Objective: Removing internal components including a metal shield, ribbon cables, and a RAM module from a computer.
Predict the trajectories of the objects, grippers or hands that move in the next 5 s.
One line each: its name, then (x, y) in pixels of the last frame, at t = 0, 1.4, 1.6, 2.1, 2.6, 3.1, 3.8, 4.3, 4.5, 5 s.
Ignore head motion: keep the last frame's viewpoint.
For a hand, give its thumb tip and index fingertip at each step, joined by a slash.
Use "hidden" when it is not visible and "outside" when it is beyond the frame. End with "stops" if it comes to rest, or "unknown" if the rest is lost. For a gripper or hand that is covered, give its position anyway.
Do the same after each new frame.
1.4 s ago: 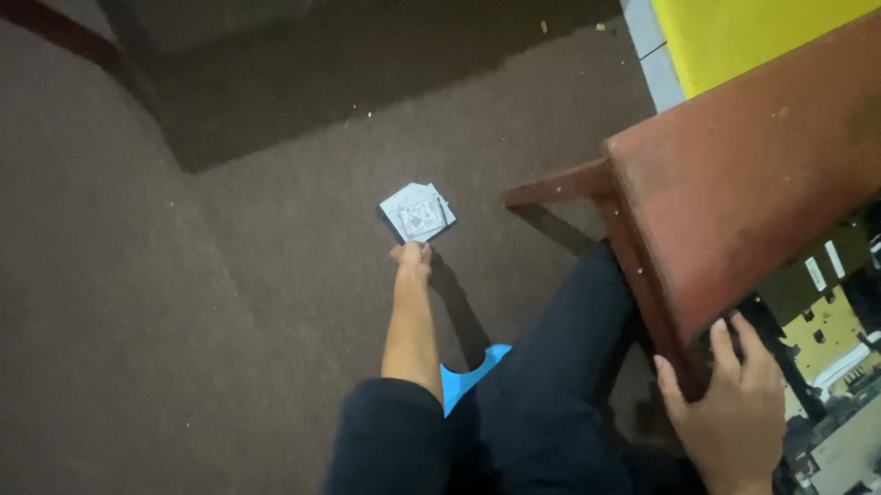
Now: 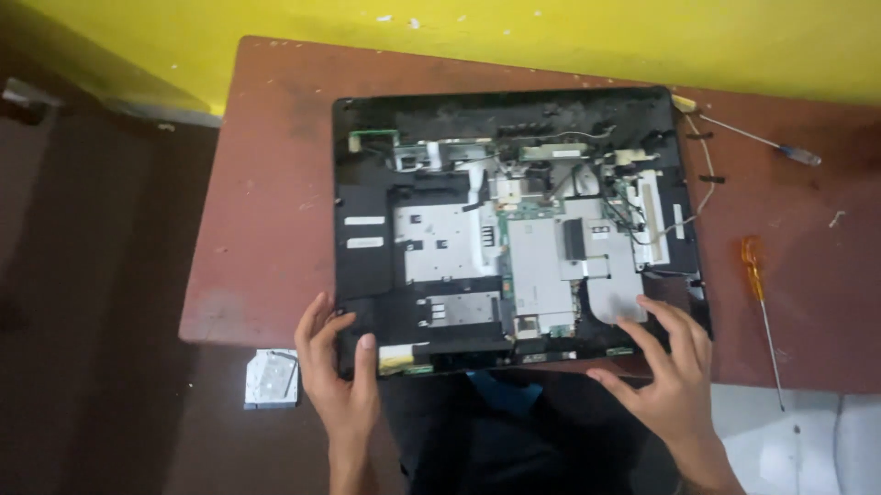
orange-handled screwdriver: (757, 289) hidden (805, 141) (761, 133) (761, 130) (726, 147) (740, 140) (752, 134) (758, 132) (746, 134)
left hand: (361, 334)/(354, 316) (604, 357)/(591, 334) (599, 345)/(586, 325) (605, 335)/(590, 324) (603, 336)/(588, 323) (603, 335)/(587, 323) (748, 168)/(792, 152) (763, 140)/(782, 102) (734, 155)/(774, 114) (700, 171)/(809, 93)

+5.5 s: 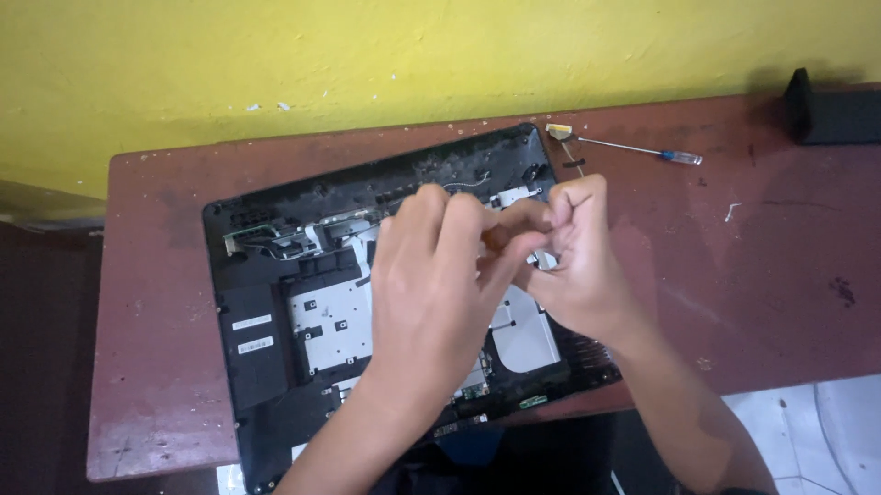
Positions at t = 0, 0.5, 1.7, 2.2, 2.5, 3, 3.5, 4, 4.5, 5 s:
left hand: (531, 234)/(488, 242) (516, 238)/(505, 230) (527, 218)/(470, 225) (533, 242)/(539, 199) (535, 238)/(546, 183) (440, 276)/(449, 265) (456, 271)/(458, 266) (447, 266)/(456, 264) (484, 264)/(510, 226) (494, 235)/(502, 231)
right hand: (494, 261)/(554, 229) (497, 275)/(537, 242) (487, 260)/(468, 253) (503, 257)/(504, 258) (518, 257)/(517, 274) (466, 251)/(468, 261) (467, 250)/(466, 259) (465, 257)/(456, 271) (476, 268)/(455, 260) (463, 260)/(513, 204)

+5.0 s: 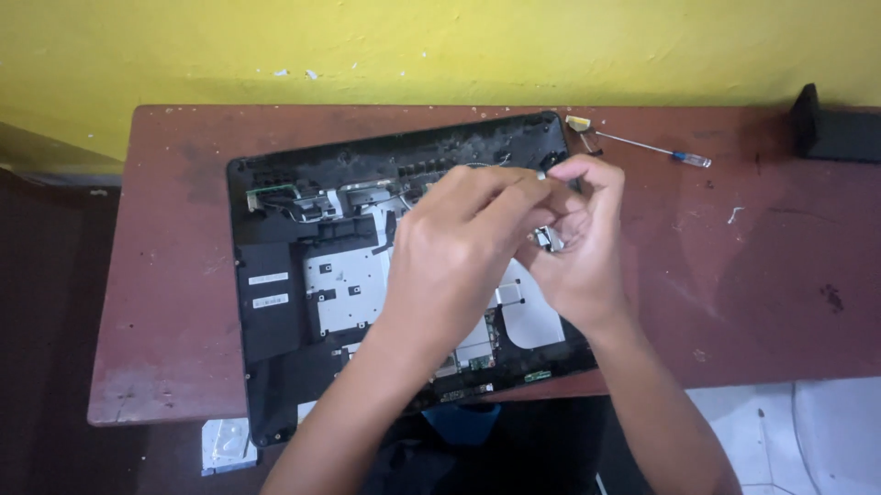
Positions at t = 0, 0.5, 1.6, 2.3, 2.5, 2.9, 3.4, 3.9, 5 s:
orange-handled screwdriver: (517, 217) (516, 217) (516, 224) (517, 222) (512, 220) (504, 218) hidden hidden (625, 291)
left hand: (542, 203)/(553, 198) (531, 223)/(538, 197) (536, 239)/(537, 193) (538, 234)/(530, 184) (514, 234)/(556, 197) (547, 218)/(498, 207) (546, 228)/(534, 207) (521, 223)/(521, 209) (458, 279)/(460, 252)
right hand: (499, 232)/(557, 178) (510, 239)/(555, 190) (507, 237)/(558, 199) (505, 238)/(545, 198) (520, 240)/(553, 203) (506, 235)/(558, 201) (497, 242)/(552, 207) (499, 250)/(544, 217) (592, 299)/(598, 282)

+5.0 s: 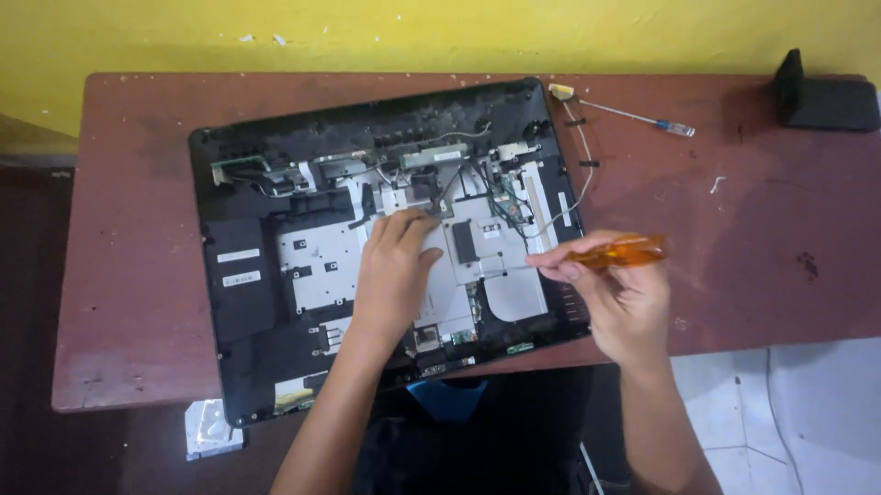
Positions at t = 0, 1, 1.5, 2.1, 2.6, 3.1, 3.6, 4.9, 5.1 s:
orange-handled screwdriver: (599, 256) (575, 250) (573, 250) (544, 248) (532, 252) (520, 256) (505, 261) (495, 257) (508, 264)
left hand: (434, 252)/(434, 224) (434, 250)/(434, 225) (433, 251)/(433, 226) (428, 245)/(431, 219) (525, 245)/(582, 234) (548, 214)/(523, 219) (535, 249)/(502, 245) (542, 261)/(501, 245) (533, 281)/(543, 204)
right hand: (566, 266)/(571, 248) (538, 253)/(544, 241) (538, 256)/(544, 243) (511, 257)/(500, 246) (499, 267)/(486, 241) (502, 250)/(551, 196) (489, 275)/(539, 226) (499, 267)/(560, 236) (515, 271)/(563, 243)

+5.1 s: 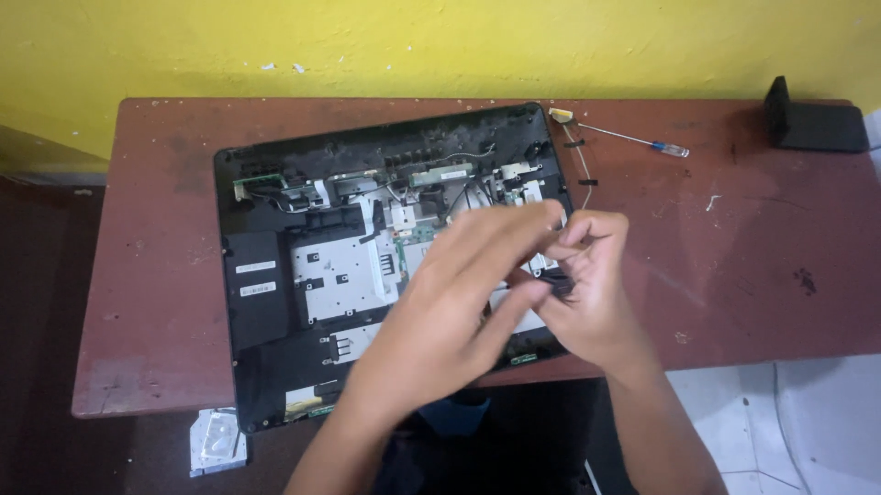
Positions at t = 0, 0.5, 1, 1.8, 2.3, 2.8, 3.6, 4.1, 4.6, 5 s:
orange-handled screwdriver: (516, 268) (510, 255) (513, 251) (515, 248) (518, 240) (531, 240) (524, 246) (608, 244) (618, 291) (669, 306)
left hand: (539, 282)/(548, 211) (543, 268)/(494, 249) (530, 267)/(521, 247) (529, 256)/(540, 228) (533, 279)/(506, 193) (395, 274)/(401, 251) (392, 335)/(379, 321) (380, 342)/(378, 325) (443, 401)/(407, 379) (469, 379)/(426, 342)
right hand: (522, 277)/(567, 250) (504, 276)/(555, 246) (505, 273)/(556, 236) (497, 269)/(545, 228) (503, 265)/(533, 211) (527, 259)/(528, 200) (516, 258)/(522, 226) (594, 246)/(669, 188) (622, 288)/(657, 264) (675, 300)/(701, 289)

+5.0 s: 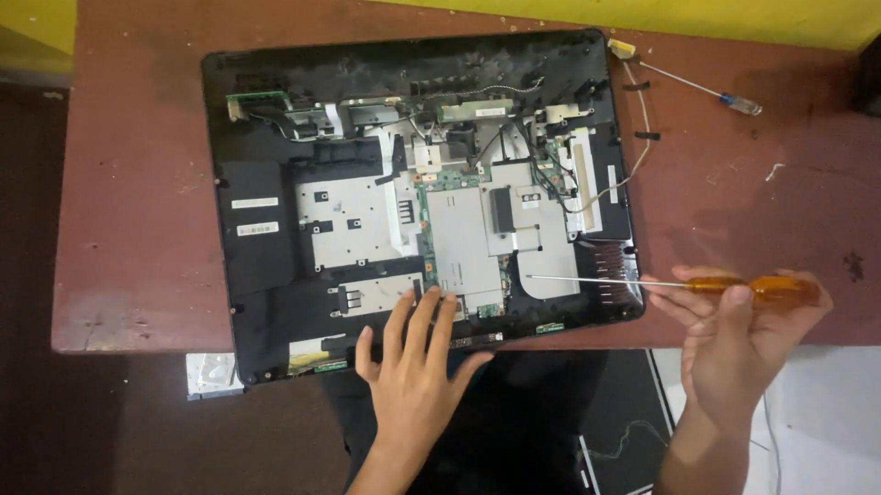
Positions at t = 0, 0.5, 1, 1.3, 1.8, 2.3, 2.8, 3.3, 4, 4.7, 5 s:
orange-handled screwdriver: (730, 287) (737, 275) (739, 220) (735, 201) (776, 231) (777, 251) (766, 254) (773, 258) (767, 252) (766, 259) (769, 259)
left hand: (491, 345)/(447, 303) (468, 309)/(425, 270) (467, 308)/(446, 254) (467, 306)/(426, 256) (467, 305)/(431, 255) (508, 297)/(460, 203) (505, 303)/(486, 193) (507, 307)/(479, 208) (525, 298)/(467, 228) (526, 301)/(459, 235) (520, 309)/(448, 244)
right hand: (738, 281)/(773, 272) (772, 271)/(777, 262) (770, 218)/(775, 208) (731, 198)/(760, 187) (782, 224)/(815, 229) (777, 244)/(810, 249) (769, 249)/(796, 249) (774, 251)/(802, 255) (764, 246)/(792, 247) (771, 252)/(792, 255) (795, 258)/(793, 260)

